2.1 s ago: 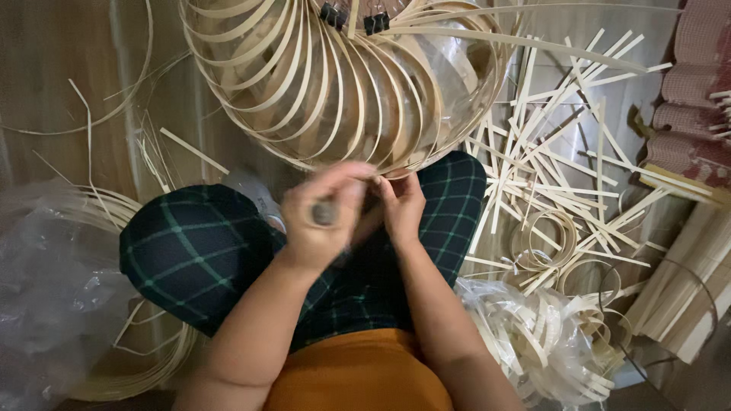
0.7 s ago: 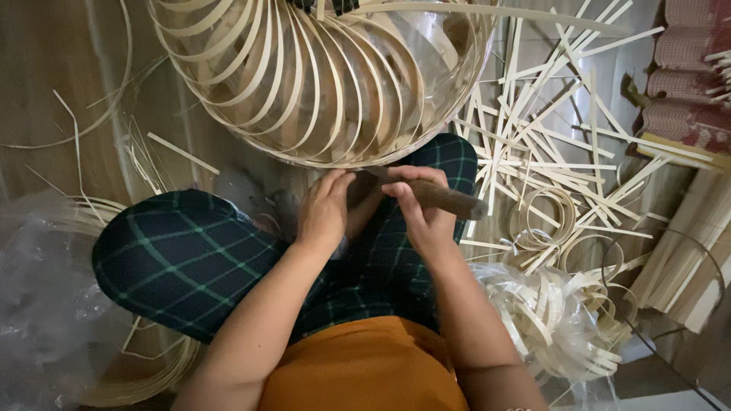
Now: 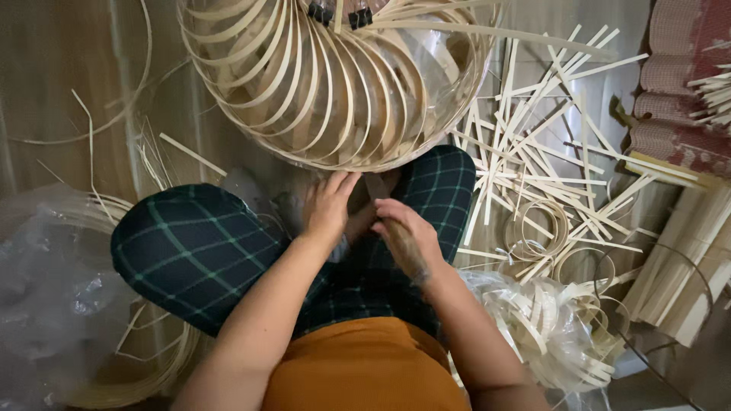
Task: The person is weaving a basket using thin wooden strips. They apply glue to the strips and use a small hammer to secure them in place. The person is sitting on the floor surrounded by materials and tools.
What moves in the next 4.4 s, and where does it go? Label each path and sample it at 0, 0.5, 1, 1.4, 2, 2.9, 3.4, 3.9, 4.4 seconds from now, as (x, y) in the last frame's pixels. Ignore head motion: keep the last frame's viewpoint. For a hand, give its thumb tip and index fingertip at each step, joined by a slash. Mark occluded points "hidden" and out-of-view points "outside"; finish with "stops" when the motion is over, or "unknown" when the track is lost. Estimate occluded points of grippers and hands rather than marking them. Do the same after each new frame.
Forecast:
round bamboo basket frame: (339, 63) (339, 60) (344, 46) stops
knife with wooden handle: (396, 232) (401, 229) (384, 200) (367, 235) (355, 223) (342, 208) (342, 208) (346, 212) (350, 213)
left hand: (345, 196)/(358, 170) (342, 194)/(356, 171) (358, 214)/(362, 171) (409, 231)/(427, 226) (395, 210)/(412, 199) (372, 176)/(380, 167) (371, 174)/(379, 167) (375, 178)/(382, 170) (382, 183)/(392, 176)
right hand: (374, 223)/(381, 209) (370, 216)/(373, 195) (367, 202)/(369, 183) (465, 137)/(482, 90) (431, 191)/(428, 185) (393, 176)/(398, 171) (392, 178)/(398, 171) (392, 173)/(396, 169) (393, 171)/(399, 165)

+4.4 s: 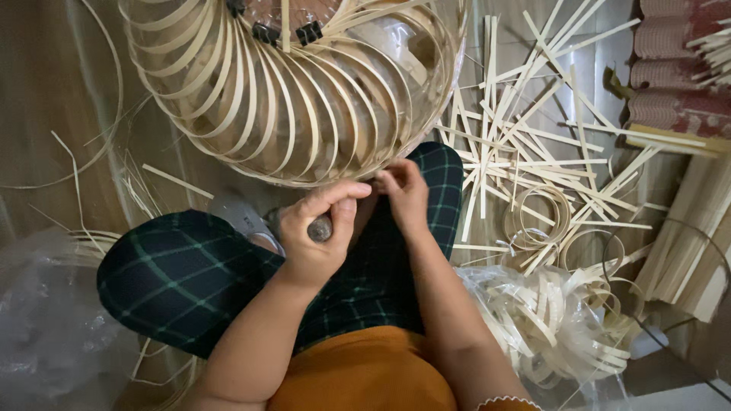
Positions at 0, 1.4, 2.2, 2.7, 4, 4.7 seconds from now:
knife with wooden handle: (320, 229) (295, 213) (328, 224) (355, 226) (444, 206) (430, 201)
left hand: (351, 194)/(360, 186) (327, 178)/(329, 165) (364, 192)/(366, 184) (394, 196)/(394, 188) (341, 219)/(352, 185) (339, 211)/(353, 184)
right hand: (380, 171)/(386, 163) (383, 176)/(382, 168) (364, 174)/(376, 160) (360, 174)/(373, 163) (419, 204)/(427, 187) (404, 201)/(412, 182)

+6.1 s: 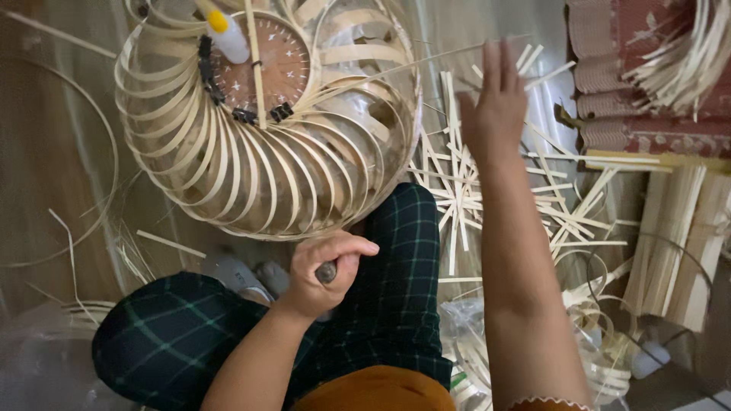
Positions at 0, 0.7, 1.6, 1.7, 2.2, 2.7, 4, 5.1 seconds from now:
round bamboo basket frame: (267, 105) (267, 105) (267, 105) (267, 105) (267, 105) (267, 105) (267, 127) (264, 133)
knife with wooden handle: (326, 273) (317, 272) (324, 274) (324, 274) (326, 276) (327, 280) (466, 210) (457, 241)
left hand: (354, 248)/(370, 248) (342, 233)/(352, 231) (352, 235)/(361, 233) (353, 237)/(360, 235) (354, 240)/(363, 238) (352, 240)/(365, 239) (335, 258)/(338, 229) (326, 256)/(335, 229)
right hand: (459, 96)/(487, 49) (377, 203)/(380, 197) (364, 204)/(369, 201) (365, 204)/(369, 201) (369, 204)/(373, 203) (370, 204)/(375, 204) (462, 192)/(449, 195) (432, 235)/(436, 228)

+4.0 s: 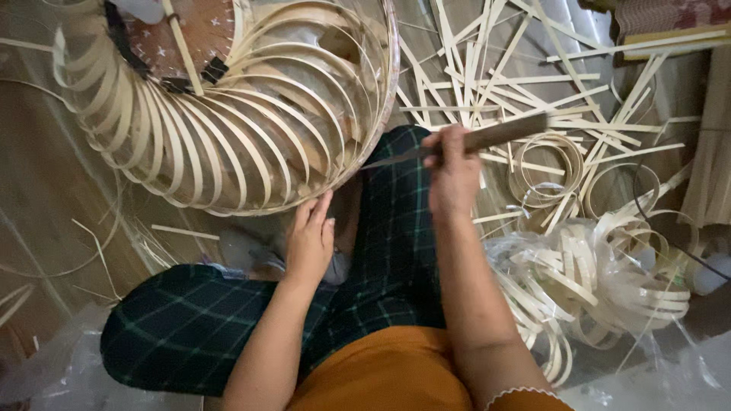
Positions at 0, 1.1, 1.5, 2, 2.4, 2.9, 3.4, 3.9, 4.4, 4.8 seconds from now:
round bamboo basket frame: (228, 87) (231, 94) (228, 103) (228, 103) (230, 102) (230, 86) (229, 88) (234, 92) (233, 93) (250, 98)
knife with wooden handle: (466, 142) (454, 180) (402, 180) (378, 178) (395, 217) (414, 165) (509, 171) (476, 168) (339, 192) (346, 180)
left hand: (332, 217)/(329, 186) (326, 216)/(328, 186) (322, 215)/(328, 187) (321, 215)/(329, 184) (320, 213)/(329, 182) (320, 213)/(327, 181) (320, 214)/(317, 186) (316, 219)/(319, 189) (310, 223)/(308, 205) (314, 217)/(314, 201)
right hand: (458, 121)/(444, 127) (423, 178)/(427, 169) (366, 183)/(371, 172) (339, 186)/(347, 174) (363, 221)/(367, 202) (394, 156)/(392, 156) (475, 158)/(480, 151) (447, 169)/(450, 160) (340, 190)/(340, 182) (347, 186)/(344, 177)

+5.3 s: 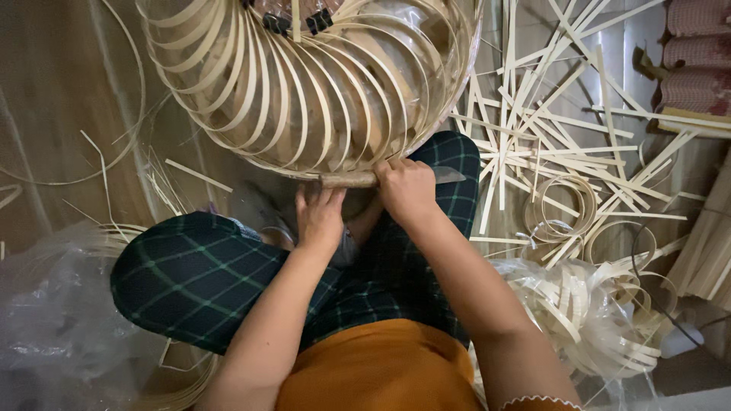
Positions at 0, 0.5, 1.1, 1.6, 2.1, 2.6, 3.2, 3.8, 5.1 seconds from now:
round bamboo basket frame: (308, 69) (299, 50) (309, 26) (314, 30) (315, 46) (319, 55) (308, 55) (314, 37) (322, 59)
knife with wooden handle: (383, 178) (461, 145) (481, 197) hidden hidden hidden hidden hidden hidden
flat bamboo strip: hidden hidden hidden hidden hidden hidden hidden (518, 121) outside
left hand: (337, 202)/(343, 181) (332, 194)/(335, 177) (321, 193)/(323, 181) (306, 187)/(321, 177) (210, 167)/(222, 152) (231, 167)/(242, 146) (219, 149)/(191, 142) (324, 134)/(318, 112) (255, 105)/(237, 84)
right hand: (382, 178)/(384, 173) (448, 152)/(453, 138) (474, 204)/(481, 204) (467, 82)/(452, 80) (384, 184)/(392, 174) (423, 145)/(421, 135) (484, 162)/(477, 157) (500, 161)/(508, 151) (679, 82)/(664, 90)

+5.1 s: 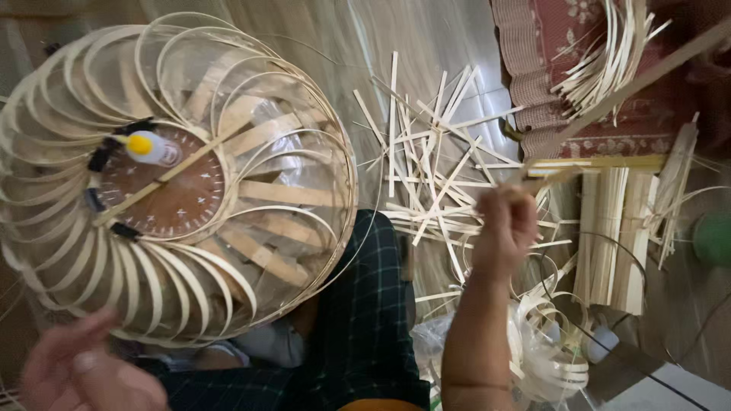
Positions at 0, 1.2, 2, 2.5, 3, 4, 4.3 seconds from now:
flat bamboo strip: (611, 100) (257, 327) (270, 283) (271, 273) (269, 272) (236, 264) (233, 262)
left hand: (106, 340)/(77, 317) (221, 329)/(228, 294) (207, 300)/(181, 281) (226, 297)/(199, 266) (229, 294)/(198, 265) (235, 294)/(191, 264) (239, 292)/(190, 262)
right hand: (501, 198)/(493, 205) (287, 348)/(281, 315) (298, 271)/(279, 256) (292, 262)/(268, 252) (296, 266)/(269, 247) (249, 247)/(239, 240) (242, 247)/(233, 241)

